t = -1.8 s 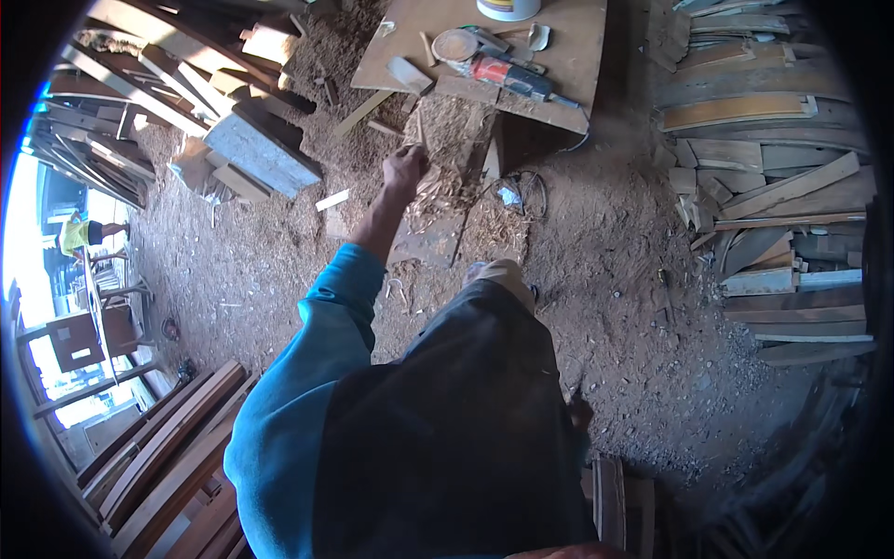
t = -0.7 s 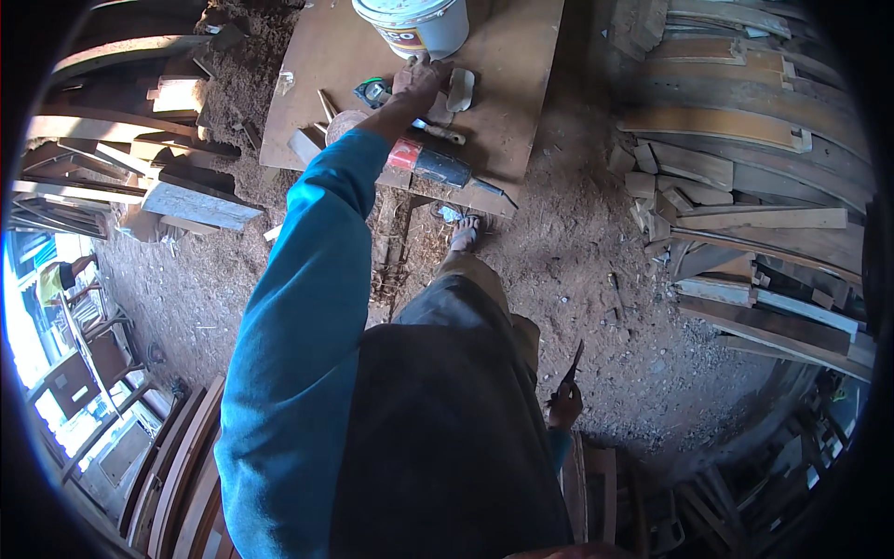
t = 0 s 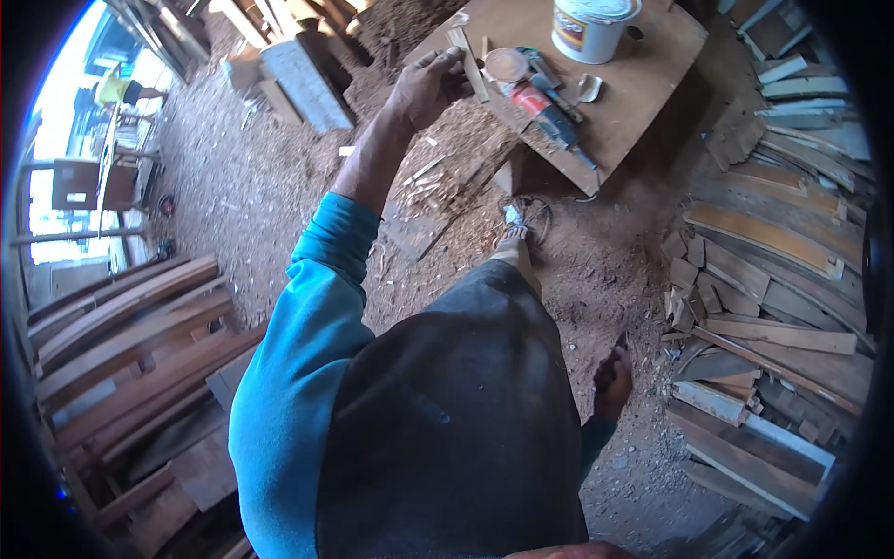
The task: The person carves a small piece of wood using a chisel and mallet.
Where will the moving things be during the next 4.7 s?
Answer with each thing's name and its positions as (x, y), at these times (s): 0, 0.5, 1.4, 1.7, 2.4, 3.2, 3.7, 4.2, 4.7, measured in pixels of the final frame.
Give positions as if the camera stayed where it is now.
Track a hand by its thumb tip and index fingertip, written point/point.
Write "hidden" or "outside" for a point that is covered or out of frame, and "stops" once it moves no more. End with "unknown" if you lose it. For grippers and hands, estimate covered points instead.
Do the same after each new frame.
wide chisel with dark handle and worn round butt: (612, 363) (567, 262) (403, 209) (401, 209) (402, 200) (351, 204) (351, 205) (336, 205) (341, 185)
small light wooden strip: (469, 66) (392, 137) (309, 159) (311, 162) (341, 182) (398, 204) (378, 207) stops
left hand: (456, 52)/(471, 55) (373, 134)/(382, 128) (295, 159)/(303, 154) (296, 162)/(305, 157) (341, 184)/(345, 179) (399, 212)/(398, 203) (377, 211)/(379, 199) stops
right hand: (622, 361)/(617, 348) (546, 327)/(587, 250) (392, 217)/(404, 197) (391, 217)/(401, 200) (394, 208)/(409, 190) (351, 211)/(363, 192) (351, 215)/(360, 193) (333, 209)/(331, 193) (337, 184)/(339, 176)

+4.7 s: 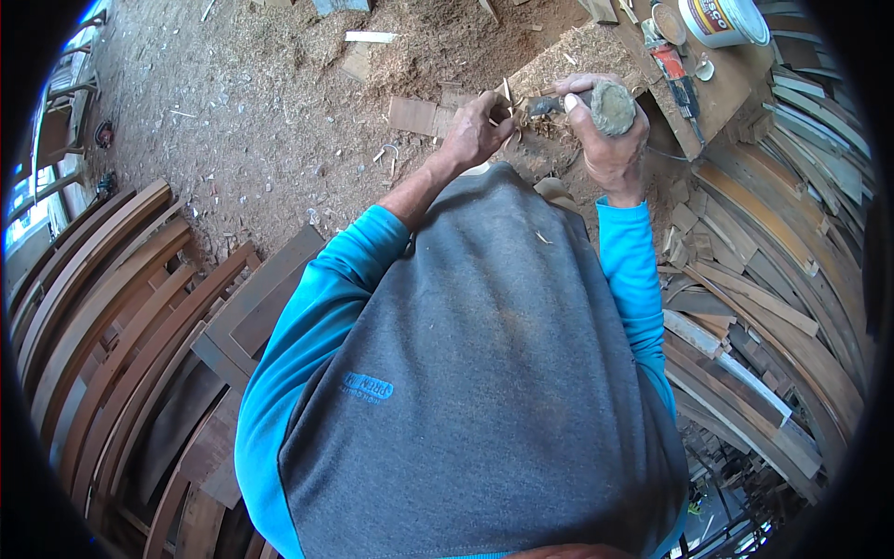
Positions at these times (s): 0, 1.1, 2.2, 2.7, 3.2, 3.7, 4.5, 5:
wide chisel with dark handle and worn round butt: (578, 103) (575, 103) (586, 130) (616, 146) (572, 104) (675, 118) (592, 152) (581, 163)
small light wooden strip: (503, 115) (516, 111) hidden (518, 106) (541, 147) (489, 120) (543, 114) (524, 110)
thin pale wood sliver: hidden hidden hidden hidden hidden (620, 92) (570, 57) (570, 57)
left hand: (514, 121)/(506, 111) (520, 117)/(513, 109) (526, 121)/(528, 110) (499, 103)/(496, 97) (526, 97)/(527, 100) (452, 91)/(461, 85) (531, 120)/(532, 81) (488, 56)/(484, 67)
right hand: (572, 100)/(572, 90) (559, 89)/(564, 83) (541, 120)/(557, 103) (581, 133)/(598, 122) (541, 115)/(541, 93) (634, 96)/(650, 78) (567, 138)/(569, 126) (555, 148)/(554, 127)

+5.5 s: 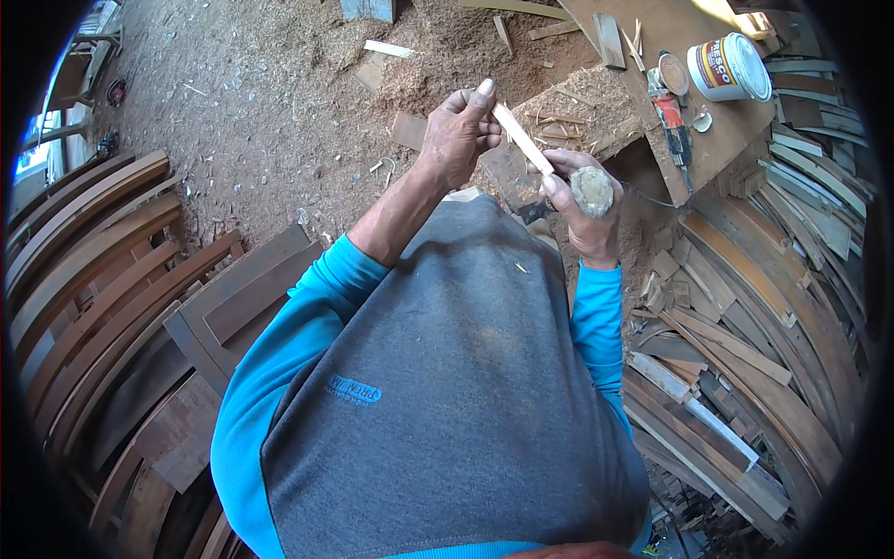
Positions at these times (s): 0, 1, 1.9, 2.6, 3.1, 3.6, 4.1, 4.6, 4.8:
wide chisel with dark handle and worn round butt: (573, 198) (569, 190) (568, 191) (564, 193) (560, 201) (553, 219) (534, 237) (541, 269) (527, 255)
small light wooden strip: (522, 138) (509, 120) (475, 111) (476, 119) (474, 126) (485, 142) (511, 168) (524, 172) (531, 177)
left hand: (484, 84)/(489, 105) (501, 108)/(519, 112) (462, 94)/(495, 108) (466, 108)/(497, 117) (467, 112)/(491, 122) (489, 135)/(484, 130) (511, 178)/(507, 167) (515, 188)/(513, 188) (521, 184)/(520, 193)
right hand: (550, 178)/(548, 155) (541, 173)/(551, 156) (543, 183)/(566, 167) (557, 205)/(574, 184) (596, 213)/(583, 199) (575, 244)/(575, 232) (544, 263)/(542, 242) (533, 298)/(545, 275) (511, 287)/(532, 266)

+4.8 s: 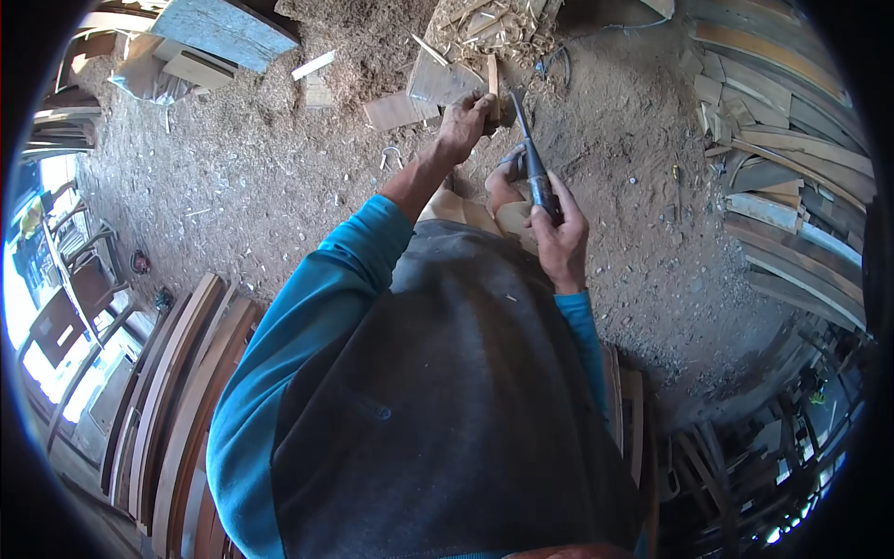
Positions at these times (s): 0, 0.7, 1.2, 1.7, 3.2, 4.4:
wide chisel with dark handle and worn round butt: (535, 164) (498, 147) (494, 145) (496, 112) (486, 131) (488, 123)
left hand: (488, 95)/(495, 104) (484, 87)/(493, 84) stops
right hand: (538, 207)/(549, 171) (496, 196)/(511, 160) (490, 176)/(505, 147) (489, 145)/(503, 119) (483, 166)/(500, 135) (481, 156)/(497, 126)

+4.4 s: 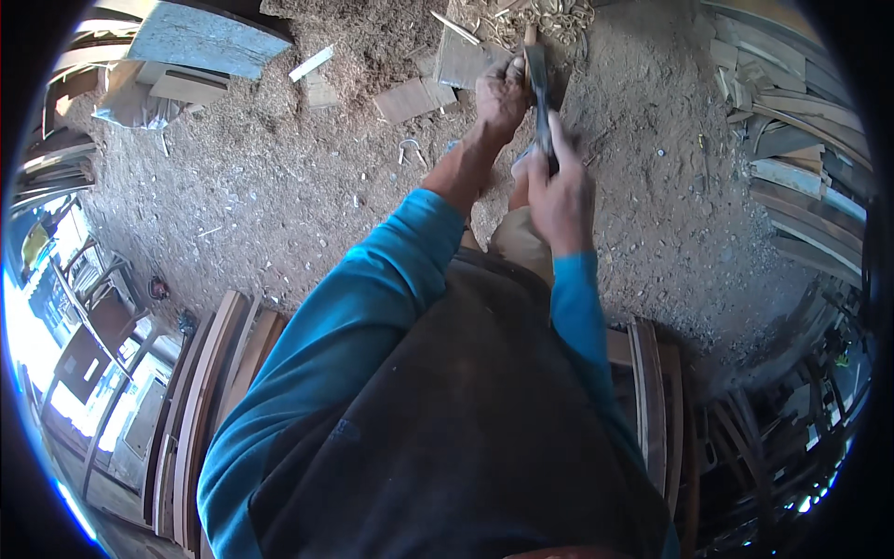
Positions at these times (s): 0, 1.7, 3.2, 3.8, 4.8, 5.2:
wide chisel with dark handle and worn round butt: (542, 109) (536, 89) (539, 131) (537, 84) (537, 104) (527, 109)
small light wooden strip: (531, 41) hidden (522, 48) (525, 63) (520, 68) (519, 35)
left hand: (522, 58)/(532, 56) (497, 89)/(500, 64) (520, 93)/(509, 96) (530, 96)/(516, 94) (525, 88)/(511, 92) (521, 85)/(509, 84)
right hand: (538, 147)/(551, 112) (529, 120)/(541, 86) (535, 177)/(549, 137) (530, 133)/(545, 96) (530, 139)/(545, 104) (524, 138)/(537, 108)

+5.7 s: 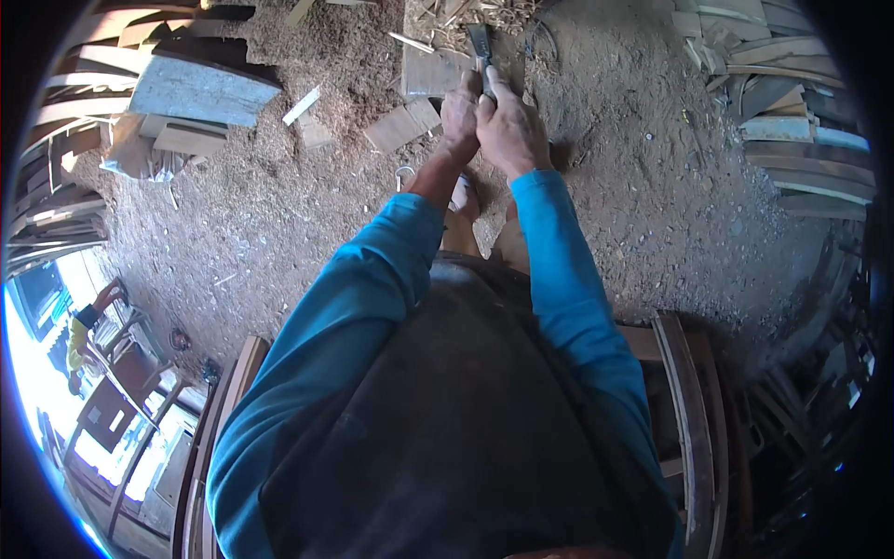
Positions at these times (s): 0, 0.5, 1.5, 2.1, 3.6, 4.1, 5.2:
wide chisel with dark handle and worn round butt: (485, 70) (491, 75) (501, 114) (483, 81) (498, 112) (496, 77) (543, 81)
small light wooden strip: (473, 50) (476, 60) (477, 55) (471, 70) (483, 49) (478, 61) (490, 71)
left hand: (491, 91)/(479, 89) (481, 81)/(474, 91) (477, 78)/(487, 88) (479, 80)/(480, 85) (491, 89)/(476, 93) (492, 92)/(478, 92) (503, 104)/(522, 107)
right hand: (482, 100)/(491, 71) (488, 109)/(498, 78) (506, 147)/(512, 112) (485, 115)/(494, 86) (506, 148)/(510, 112) (497, 117)/(503, 88) (512, 113)/(519, 110)

